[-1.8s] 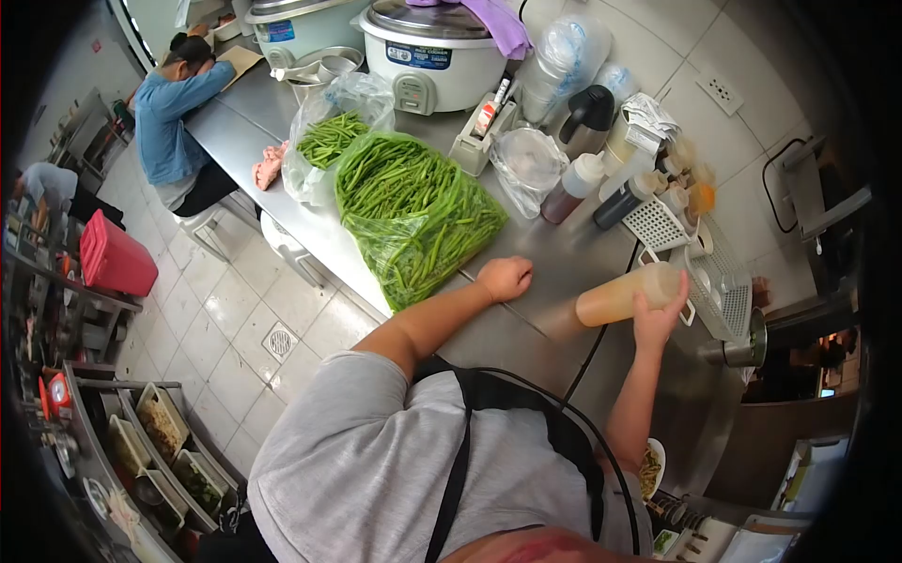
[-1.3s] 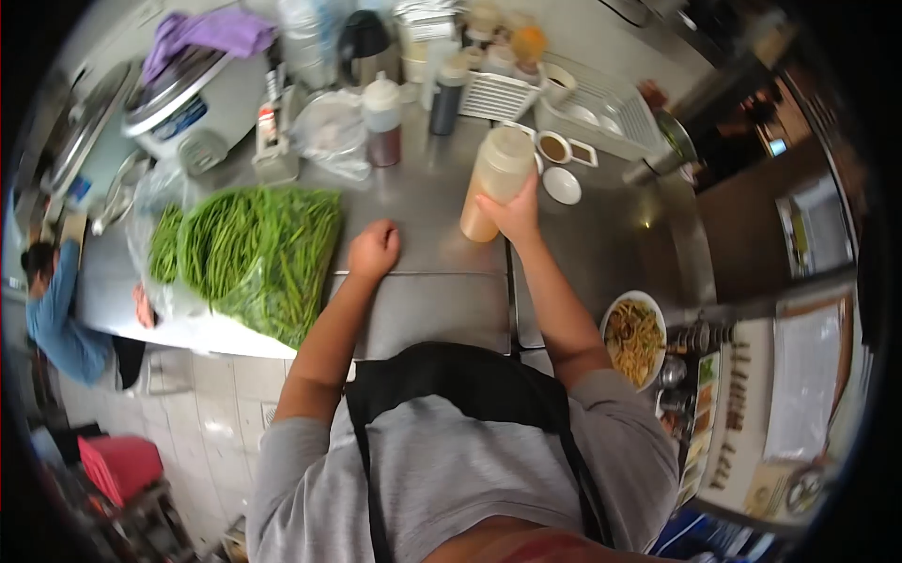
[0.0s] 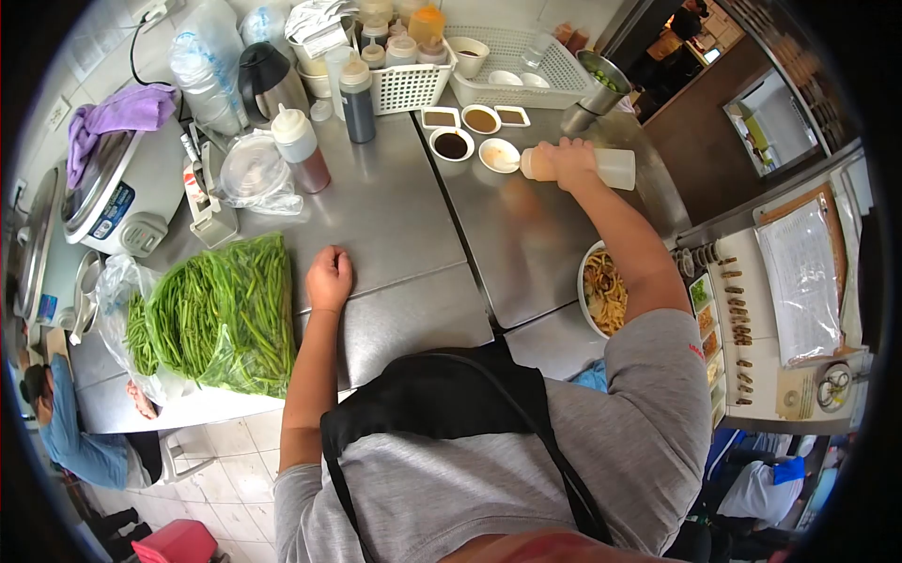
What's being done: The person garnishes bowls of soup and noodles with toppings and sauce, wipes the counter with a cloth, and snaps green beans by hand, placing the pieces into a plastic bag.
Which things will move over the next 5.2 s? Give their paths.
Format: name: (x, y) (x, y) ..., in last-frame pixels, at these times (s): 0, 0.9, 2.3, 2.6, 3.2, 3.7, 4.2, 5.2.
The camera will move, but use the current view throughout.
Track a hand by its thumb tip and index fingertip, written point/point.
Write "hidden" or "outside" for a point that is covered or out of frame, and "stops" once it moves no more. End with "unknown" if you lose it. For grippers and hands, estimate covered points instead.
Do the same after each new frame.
squeeze bottle of orange sauce: (581, 166) (585, 172) (361, 139) stops
pinch of chopped green onion: hidden hidden hidden hidden (700, 286) (631, 232) (504, 158) (491, 161)
right hand: (568, 175)/(547, 146) (572, 175)/(556, 148) (684, 208)/(682, 207) (694, 289)/(694, 290) (700, 285)/(701, 285) (635, 149)/(630, 145) (507, 139)/(505, 138) (506, 149)/(513, 145)

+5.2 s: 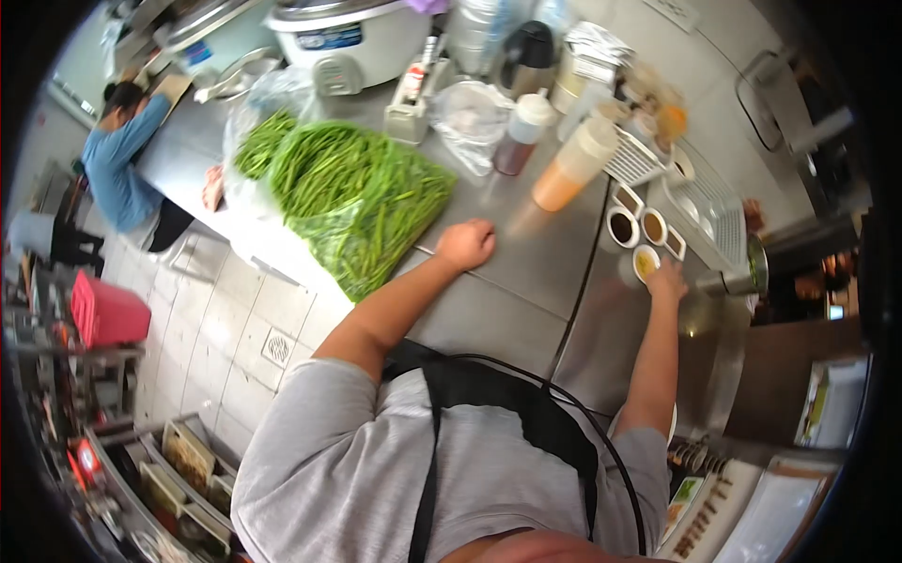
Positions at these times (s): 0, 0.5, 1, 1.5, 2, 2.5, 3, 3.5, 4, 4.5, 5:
bunch of green beans: hidden hidden hidden hidden (322, 140) (324, 147) (327, 150) (324, 155) (326, 148) (323, 112) (321, 105)
left hand: (490, 237)/(488, 234) (492, 241)/(488, 236) (360, 155)/(369, 150) (332, 157)/(327, 151) (317, 145)/(318, 149) (322, 147)/(324, 153) (324, 140)/(327, 144) (323, 150)/(332, 152) (324, 150)/(331, 149) (320, 111)/(326, 116) (317, 102)/(324, 106)
right hand: (659, 265)/(664, 266) (556, 322)/(576, 307) (517, 296)/(526, 291) (470, 310)/(474, 309) (476, 303)/(482, 302) (327, 158)/(337, 158) (323, 165)/(334, 172) (330, 155)/(335, 153) (328, 152)/(335, 155) (343, 150)/(355, 165) (322, 130)/(324, 136)

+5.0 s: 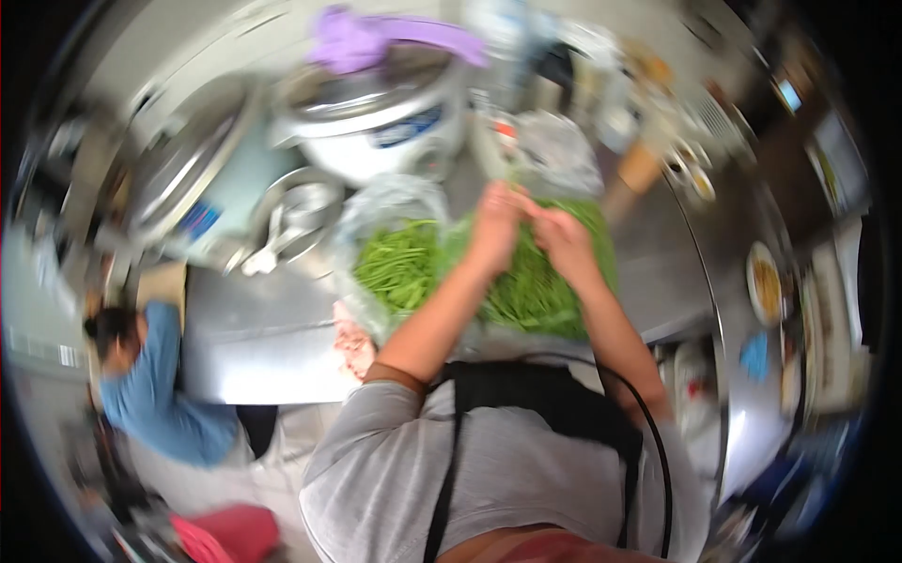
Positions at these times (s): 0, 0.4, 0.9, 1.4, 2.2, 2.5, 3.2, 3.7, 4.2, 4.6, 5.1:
bunch of green beans: (513, 194) (497, 201) (475, 199) (488, 203) (490, 207) (504, 211) (527, 224) (516, 225) (492, 199) (490, 196) (467, 185)
left hand: (512, 193)/(523, 194) (479, 184)/(485, 181) (463, 181)/(466, 179) (474, 182)/(481, 181) (478, 184)/(482, 189) (507, 194)/(511, 185) (537, 239)/(543, 237) (530, 243)/(531, 245) (497, 193)/(505, 186) (505, 189)/(507, 185) (485, 183)/(487, 197)
right hand: (540, 218)/(533, 223) (539, 226)/(535, 227) (513, 238)/(511, 231) (523, 241)/(526, 236) (527, 240)/(530, 249) (528, 237)/(532, 239) (537, 223)/(532, 212) (532, 227)/(538, 223) (526, 237)/(531, 244) (535, 211)/(532, 218) (517, 233)/(528, 237)

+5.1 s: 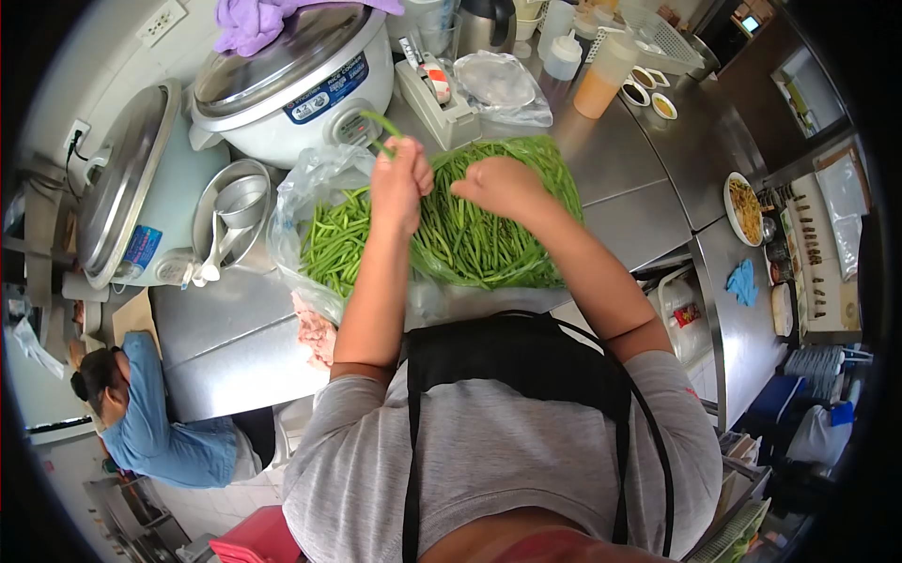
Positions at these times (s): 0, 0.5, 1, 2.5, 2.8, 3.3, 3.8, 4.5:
bunch of green beans: (392, 144) (416, 161) (422, 150) (436, 175) (389, 166) (481, 174) (460, 166) (449, 165)
left hand: (412, 138)/(418, 153) (437, 167)/(443, 172) (438, 153)/(443, 156) (440, 153)/(455, 154) (403, 151)/(414, 149) (484, 167)/(499, 168) (467, 162)/(481, 166) (466, 168)/(475, 186)
right hand: (461, 185)/(475, 188) (445, 169)/(448, 169) (463, 183)/(459, 190) (517, 200)/(530, 197) (516, 230)/(526, 220) (514, 213)/(527, 207) (522, 182)/(524, 185) (511, 163)/(512, 151)

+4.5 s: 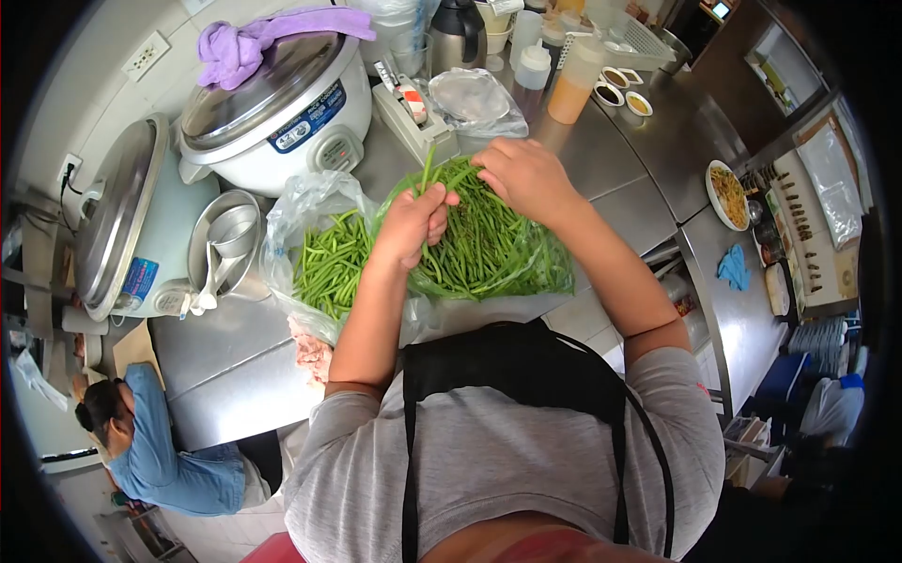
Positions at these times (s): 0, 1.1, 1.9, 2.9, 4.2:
bunch of green beans: (426, 183) (463, 176) (451, 189) (382, 180) (419, 190)
left hand: (442, 185)/(452, 201) (475, 188)/(478, 177) (451, 180)/(461, 189) (383, 163)/(398, 171) (434, 178)/(442, 177)
right hand: (485, 176)/(485, 164) (493, 181)/(499, 178) (512, 158)/(511, 168) (485, 179)/(497, 183) (473, 176)/(478, 186)

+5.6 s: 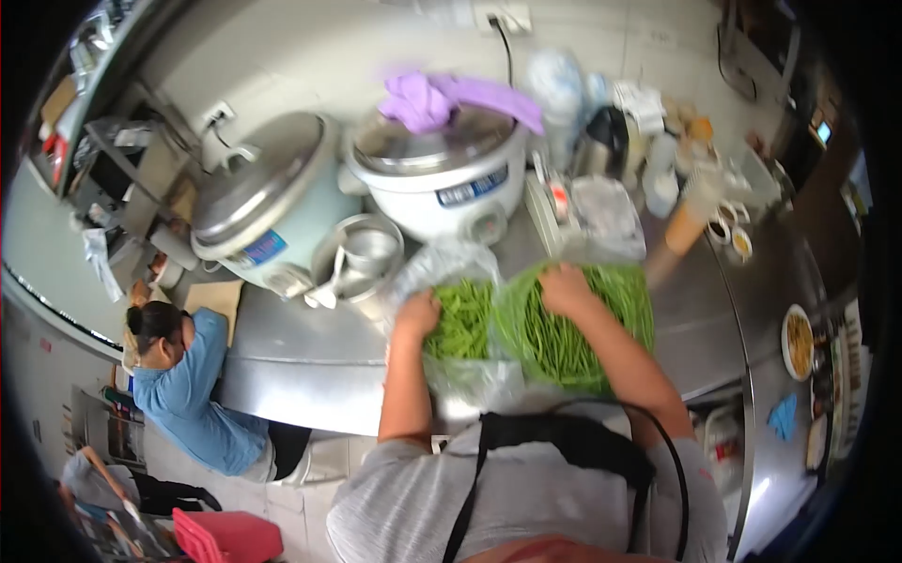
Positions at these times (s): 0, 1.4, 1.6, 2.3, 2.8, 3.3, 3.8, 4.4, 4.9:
long green bean: hidden (594, 289) (600, 297) (596, 295) (579, 314) (586, 316) (580, 317) (572, 285) (588, 322)
left hand: (436, 301)/(428, 289) (586, 294)/(586, 299) (593, 296)/(595, 304) (595, 295)/(591, 307) (598, 293)/(594, 306) (600, 297)/(602, 307) (595, 295)/(598, 307) (568, 257)/(578, 262) (590, 332)/(587, 319)
right hand: (550, 291)/(545, 284) (614, 300)/(618, 300) (616, 297)/(611, 301) (608, 296)/(610, 298) (614, 294)/(614, 297) (611, 292)/(602, 297) (607, 300)/(607, 299) (580, 309)/(583, 312) (598, 340)/(607, 336)

